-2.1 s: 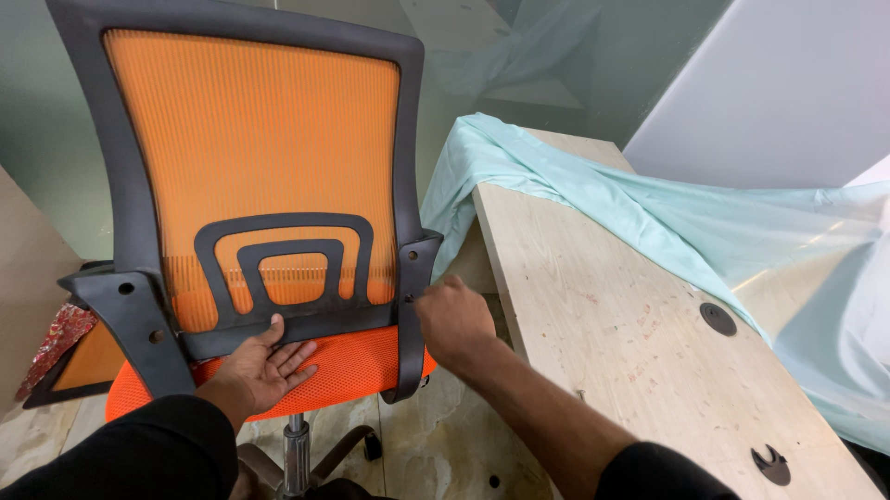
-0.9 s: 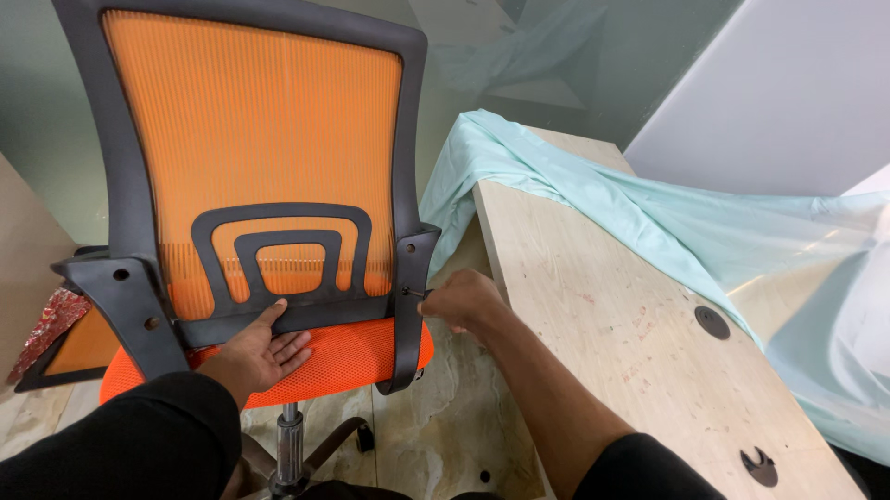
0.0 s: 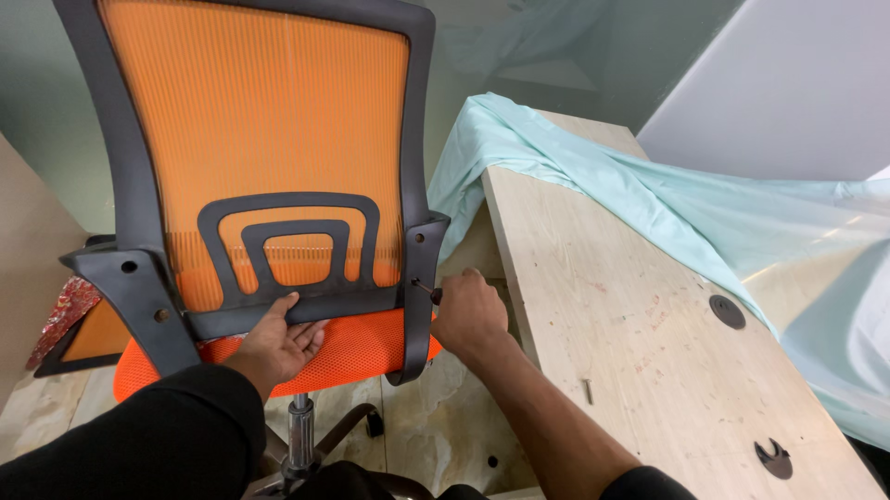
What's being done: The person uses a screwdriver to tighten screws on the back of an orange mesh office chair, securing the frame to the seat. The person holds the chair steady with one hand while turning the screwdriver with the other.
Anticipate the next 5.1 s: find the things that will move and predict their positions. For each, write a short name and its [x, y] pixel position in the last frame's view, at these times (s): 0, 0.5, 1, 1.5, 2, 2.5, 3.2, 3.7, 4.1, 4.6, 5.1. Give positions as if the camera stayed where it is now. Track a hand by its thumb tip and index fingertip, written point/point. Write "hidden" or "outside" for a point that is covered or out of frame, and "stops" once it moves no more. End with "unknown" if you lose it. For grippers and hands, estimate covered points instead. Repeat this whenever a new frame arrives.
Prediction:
right hand: [433, 311]/[449, 304] [450, 288]/[449, 303] [439, 292]/[447, 303] [447, 315]/[450, 314] [446, 303]/[449, 321] [440, 304]/[452, 302] [446, 307]/[449, 306] [436, 299]/[462, 321] [444, 309]/[454, 304] [439, 312]/[455, 303] [446, 311]/[453, 314]

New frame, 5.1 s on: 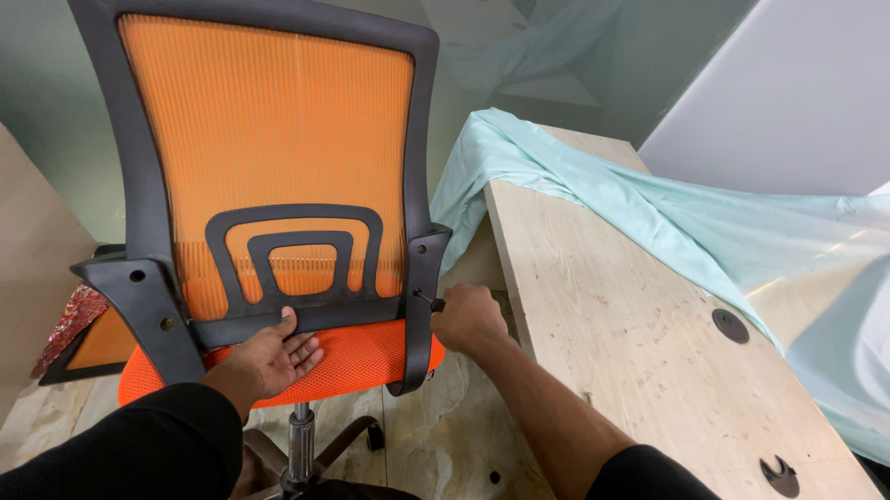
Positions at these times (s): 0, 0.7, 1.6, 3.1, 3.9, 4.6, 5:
right hand: [446, 318]/[452, 321] [443, 312]/[454, 312] [438, 306]/[460, 306] [450, 322]/[450, 317] [449, 343]/[451, 339] [442, 352]/[458, 349] [454, 320]/[456, 315]

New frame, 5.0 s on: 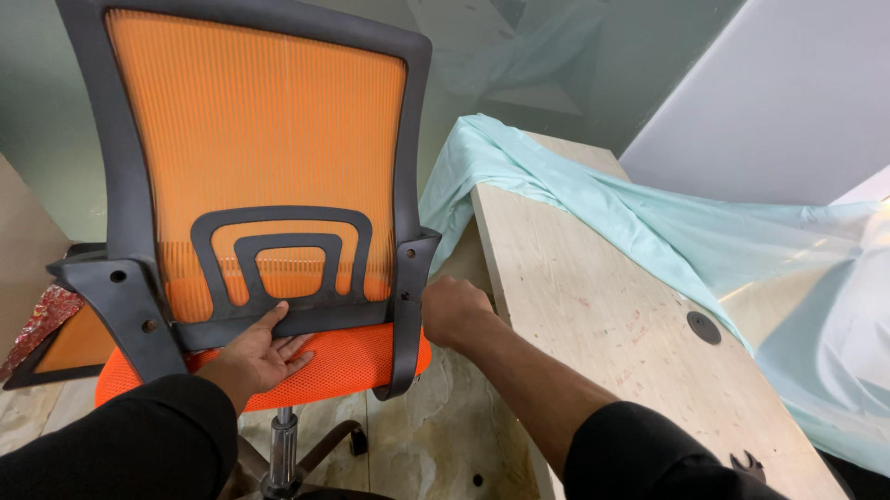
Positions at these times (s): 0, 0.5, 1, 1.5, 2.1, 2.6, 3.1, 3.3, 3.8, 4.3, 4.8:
black-handled screwdriver: [420, 301] [418, 304] [430, 312] [430, 292] [428, 312] [423, 305] [417, 305] [422, 314] [415, 305] [418, 307] [441, 376]
right hand: [438, 318]/[440, 314] [423, 310]/[433, 318] [422, 298]/[432, 316] [445, 297]/[444, 297] [429, 303]/[432, 314] [450, 335]/[446, 326] [431, 307]/[437, 325] [424, 316]/[430, 327] [444, 337]/[438, 328] [416, 311]/[436, 317] [446, 391]/[460, 411]

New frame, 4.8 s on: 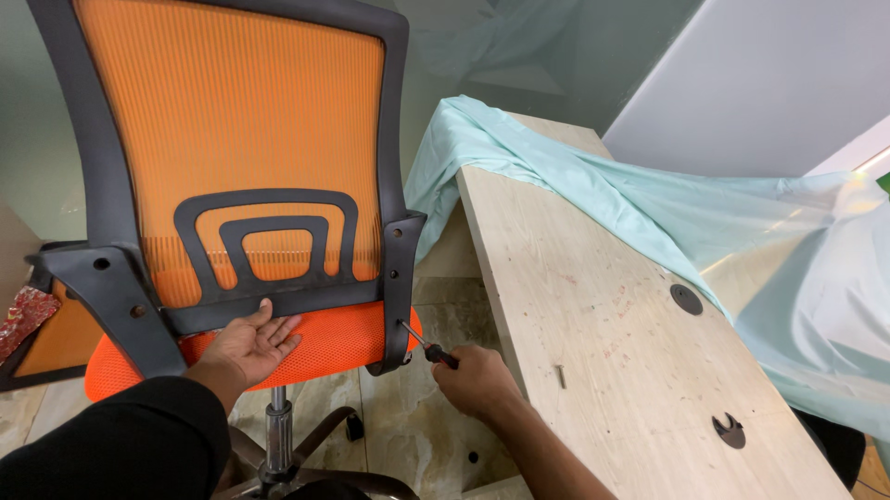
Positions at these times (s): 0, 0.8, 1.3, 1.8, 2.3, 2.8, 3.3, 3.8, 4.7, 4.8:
black-handled screwdriver: [434, 353] [427, 373] [431, 350] [430, 321] [424, 294] [443, 272] [424, 259] [429, 261] [432, 287] [438, 293]
left hand: [270, 300]/[275, 308] [264, 295]/[260, 301] [261, 298]/[255, 303] [261, 308]/[261, 312] [256, 305]/[255, 322] [248, 306]/[259, 332] [254, 305]/[263, 322] [254, 308]/[261, 323] [267, 305]/[268, 319] [269, 305]/[268, 318]
right hand: [439, 367]/[453, 387] [435, 387]/[447, 397] [438, 362]/[445, 354] [435, 332]/[436, 327] [421, 298]/[433, 299] [445, 275]/[454, 277] [431, 259]/[431, 276] [439, 259]/[437, 272] [426, 310]/[434, 313] [425, 312]/[433, 317]

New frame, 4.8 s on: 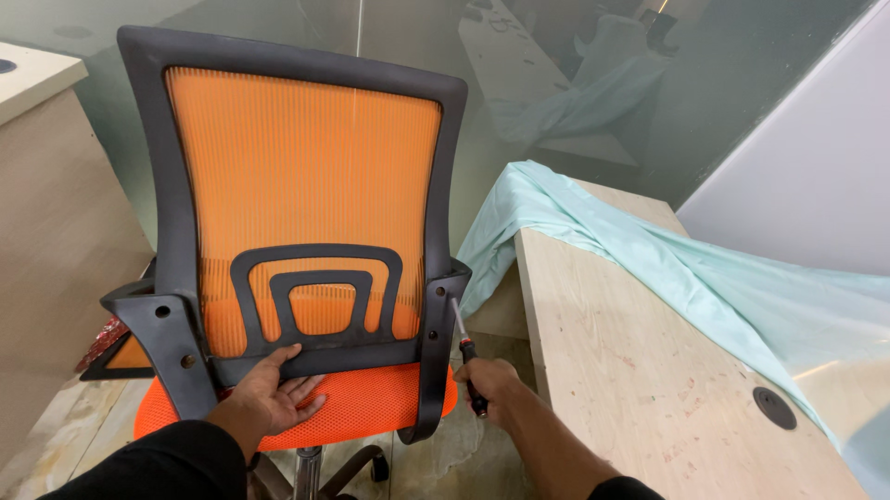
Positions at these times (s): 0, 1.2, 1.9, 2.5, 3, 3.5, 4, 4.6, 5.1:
black-handled screwdriver: [467, 353] [422, 350] [407, 370] [411, 357] [416, 386] [449, 332] [461, 331] [467, 321] [462, 318]
left hand: [298, 348]/[297, 360] [301, 351]/[296, 377] [339, 354]/[328, 325] [350, 381]/[336, 335] [338, 382]/[334, 332] [335, 386]/[334, 328] [326, 387]/[329, 336] [323, 390]/[332, 332] [321, 393]/[331, 336]
right hand: [452, 372]/[460, 378] [421, 393]/[435, 353] [417, 404]/[417, 373] [414, 380]/[424, 379] [415, 411]/[431, 420] [441, 355]/[455, 337] [460, 345]/[462, 342] [462, 335]/[461, 342] [462, 329]/[461, 336]

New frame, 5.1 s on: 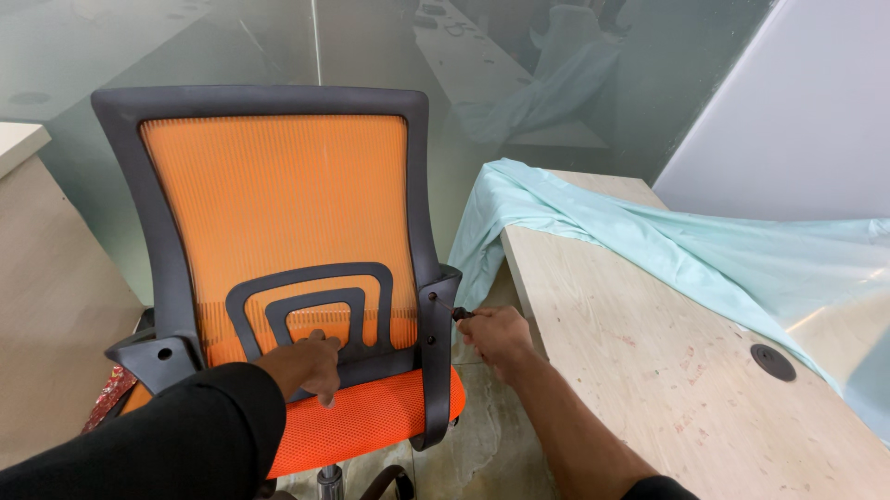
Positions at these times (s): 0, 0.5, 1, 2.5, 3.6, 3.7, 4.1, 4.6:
black-handled screwdriver: [460, 314] [446, 314] [458, 308] [453, 306] [463, 281] stops
right hand: [462, 324]/[462, 331] [454, 345]/[452, 324] [460, 292]/[461, 304] [452, 307]/[460, 305] [450, 282]/[474, 271] [450, 280]/[473, 265] [444, 281]/[466, 268] [451, 273]/[464, 271]

